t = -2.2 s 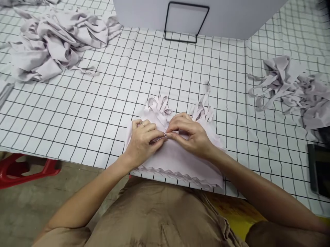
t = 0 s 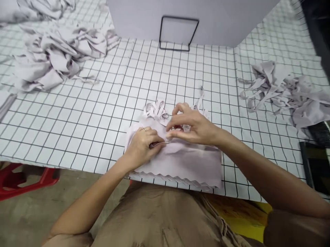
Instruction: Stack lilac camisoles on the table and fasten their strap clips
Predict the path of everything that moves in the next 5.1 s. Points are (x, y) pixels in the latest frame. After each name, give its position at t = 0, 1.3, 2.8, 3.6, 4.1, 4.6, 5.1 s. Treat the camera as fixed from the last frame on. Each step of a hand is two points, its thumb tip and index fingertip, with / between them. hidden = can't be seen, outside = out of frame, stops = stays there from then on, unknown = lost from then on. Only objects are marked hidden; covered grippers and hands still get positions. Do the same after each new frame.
lilac camisole: (176, 152) (171, 148) (190, 159) (188, 165) (191, 169) (186, 157) (188, 160)
left hand: (164, 142)/(163, 144) (183, 125)/(187, 111) (193, 142)/(200, 138) (215, 143)/(222, 147) (220, 143)/(224, 156) (210, 164)/(204, 155) (214, 168)/(200, 176)
right hand: (164, 132)/(168, 135) (196, 94)/(204, 100) (232, 151)/(227, 153) (212, 199)/(198, 174) (227, 150)/(224, 153) (236, 122)/(230, 129) (214, 148)/(207, 140)

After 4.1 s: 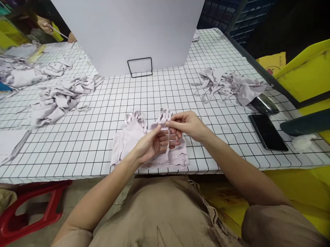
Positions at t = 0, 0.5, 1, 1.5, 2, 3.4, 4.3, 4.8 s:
left hand: (166, 124)/(175, 133) (168, 141)/(170, 140) (166, 141)/(164, 152) (162, 133)/(162, 135) (164, 133)/(162, 132) (165, 133)/(166, 136) stops
right hand: (164, 125)/(170, 130) (168, 109)/(174, 115) (167, 130)/(162, 126) (165, 131)/(165, 134) (166, 126)/(167, 129) (169, 130)/(168, 134) (166, 112)/(168, 115) (168, 118)/(168, 121)

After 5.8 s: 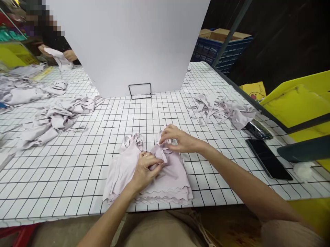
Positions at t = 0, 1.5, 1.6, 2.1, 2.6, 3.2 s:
left hand: (164, 163)/(164, 166) (120, 172)/(117, 160) (115, 168)/(112, 166) (110, 166)/(107, 170) (115, 173)/(109, 167) (126, 178)/(114, 159)
right hand: (166, 144)/(160, 146) (178, 177)/(177, 158) (182, 172)/(182, 167) (181, 170)/(185, 180) (181, 172)/(186, 179) (178, 184)/(183, 163)

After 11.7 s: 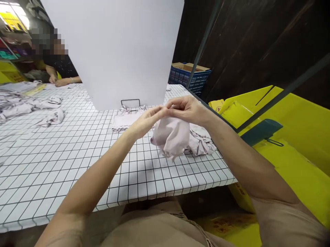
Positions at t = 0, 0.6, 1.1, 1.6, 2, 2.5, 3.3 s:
lilac camisole: (171, 134) (143, 152) (144, 159) (145, 160) (146, 159) (142, 170) (118, 160)
left hand: (168, 116)/(169, 120) (124, 142)/(122, 143) (129, 150)/(128, 150) (127, 151)/(127, 150) (128, 151)/(126, 152) (130, 171)/(127, 166) outside/(31, 164)
right hand: (164, 113)/(166, 115) (158, 138)/(160, 137) (155, 148)/(154, 147) (159, 148)/(161, 149) (160, 150)/(163, 151) (151, 169)/(155, 168) (191, 137)/(177, 143)

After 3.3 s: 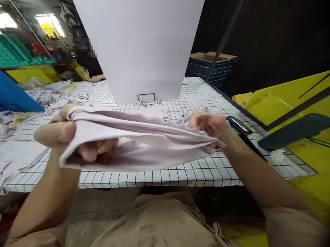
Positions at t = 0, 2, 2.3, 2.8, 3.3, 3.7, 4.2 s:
lilac camisole: (142, 139) (150, 162) (143, 145) (149, 126) (146, 133) (156, 138) (152, 120)
left hand: (74, 123)/(83, 136) (148, 152)/(149, 158) (126, 129)/(127, 131) (149, 112)/(149, 108) (140, 120)/(136, 121) (150, 111)/(148, 119) (125, 108)/(123, 120)

